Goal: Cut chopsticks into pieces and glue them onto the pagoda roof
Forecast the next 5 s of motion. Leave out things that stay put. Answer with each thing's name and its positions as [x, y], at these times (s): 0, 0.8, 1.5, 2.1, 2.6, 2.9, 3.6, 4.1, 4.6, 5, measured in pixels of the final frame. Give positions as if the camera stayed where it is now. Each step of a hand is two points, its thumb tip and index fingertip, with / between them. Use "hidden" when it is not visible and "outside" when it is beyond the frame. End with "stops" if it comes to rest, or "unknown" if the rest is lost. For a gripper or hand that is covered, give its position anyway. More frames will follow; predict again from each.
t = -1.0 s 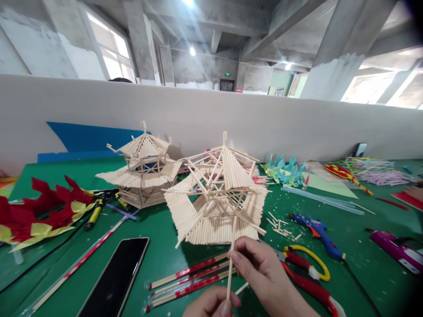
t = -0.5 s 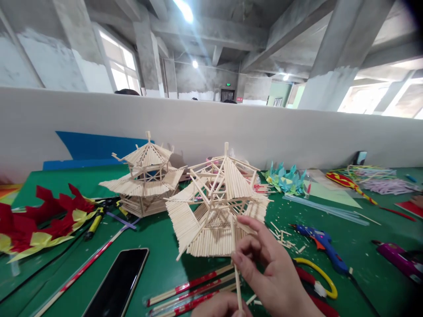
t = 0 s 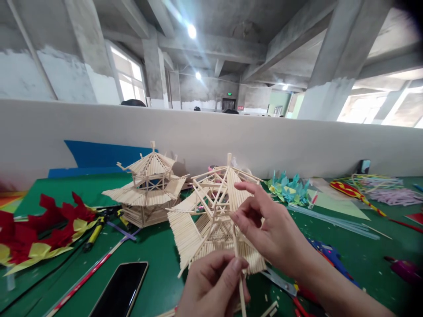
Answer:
bare wooden chopstick: [239, 269] [228, 235] [229, 233] stops
right hand: [239, 215]/[234, 188] [240, 176]/[230, 170] [236, 177]/[226, 174] [235, 178]/[225, 175] [239, 180]/[224, 174] [239, 183]/[223, 177] [236, 183]/[222, 178] [236, 183]/[223, 179] [237, 182]/[222, 175] [237, 182]/[222, 175]

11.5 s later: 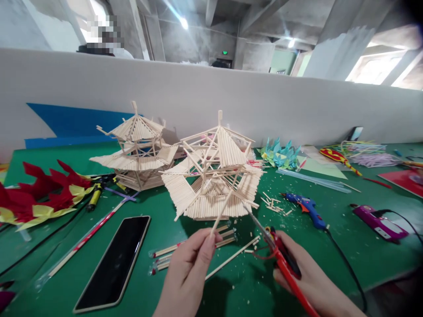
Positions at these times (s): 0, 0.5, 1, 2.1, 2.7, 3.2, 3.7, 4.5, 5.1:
bare wooden chopstick: [214, 228] [212, 226] [217, 238] [222, 241] [223, 240] [220, 239] [221, 242] [223, 247] [223, 246]
red and yellow scissors: [274, 247] [264, 251] [252, 254] [249, 262] [246, 258] [244, 259] [244, 262] stops
left hand: [216, 239]/[222, 237] [212, 236]/[219, 237] [218, 245]/[230, 243] [218, 247]/[226, 253] [216, 251]/[231, 247] [215, 250]/[231, 248] [218, 254]/[228, 248] [213, 256]/[223, 255] [220, 253]/[232, 261]
right hand: [272, 270]/[266, 234] [260, 274]/[257, 233] [249, 281]/[245, 240] [246, 261]/[240, 253] [243, 286]/[239, 243] [233, 254]/[234, 244] [234, 274]/[232, 244] [240, 282]/[235, 246] [233, 245]/[231, 252]

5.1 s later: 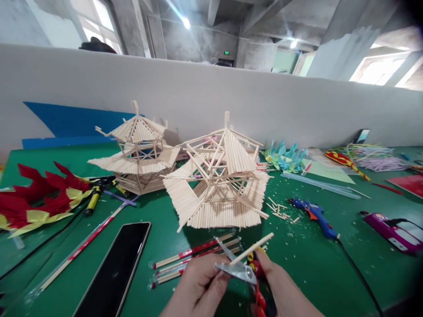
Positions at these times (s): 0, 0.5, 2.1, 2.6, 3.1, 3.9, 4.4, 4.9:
bare wooden chopstick: [233, 262] [234, 269] hidden hidden [234, 262] [235, 261] [238, 274] [228, 270]
red and yellow scissors: [254, 277] [255, 280] [253, 274] [253, 276] [253, 278] [256, 276] [269, 281] [298, 244]
left hand: [229, 272]/[243, 281] [229, 275]/[236, 296] unknown
right hand: [241, 257]/[238, 264] [243, 258]/[237, 263] [244, 262]/[241, 257] [252, 270]/[243, 270] [249, 307]/[244, 265] [250, 313]/[245, 266] outside/[266, 281] [302, 253]/[302, 232]

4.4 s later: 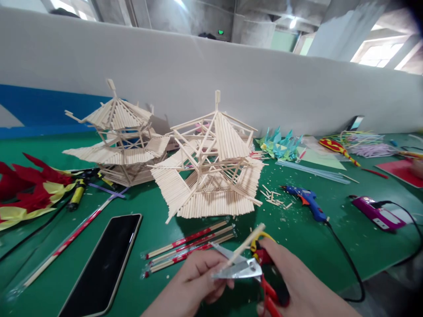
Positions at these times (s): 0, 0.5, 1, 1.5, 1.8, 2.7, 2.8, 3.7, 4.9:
bare wooden chopstick: [229, 262] [219, 258] [234, 310] hidden hidden [185, 252] stops
red and yellow scissors: [260, 267] [290, 229] [289, 232] [289, 232] [289, 232] [293, 226] [290, 227] [288, 269] [265, 279]
short chopstick piece: hidden hidden hidden [260, 274] [251, 251] [236, 247] [239, 247] [229, 249] [226, 267]
left hand: [226, 263]/[226, 288] [219, 263]/[225, 268] [228, 308]/outside [210, 285]/[218, 286] [217, 253]/[223, 250] [244, 246]/[246, 255] [245, 246]/[246, 255] [235, 247]/[239, 249] [228, 274]/[239, 280]
right hand: [266, 301]/[257, 266] [293, 237]/[294, 217] [239, 305]/[244, 308] [262, 275]/[258, 281] [253, 252]/[247, 254] [299, 230]/[292, 220] [306, 231]/[298, 220] outside/[287, 261] [267, 301]/[259, 277]

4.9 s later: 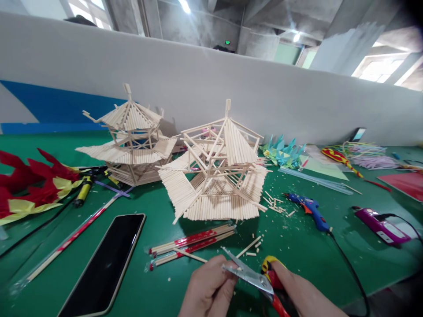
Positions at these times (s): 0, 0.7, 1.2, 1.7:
right hand: [270, 309]/[263, 284] [276, 316]/[265, 271] [268, 287]/[256, 267] [268, 310]/[260, 283]

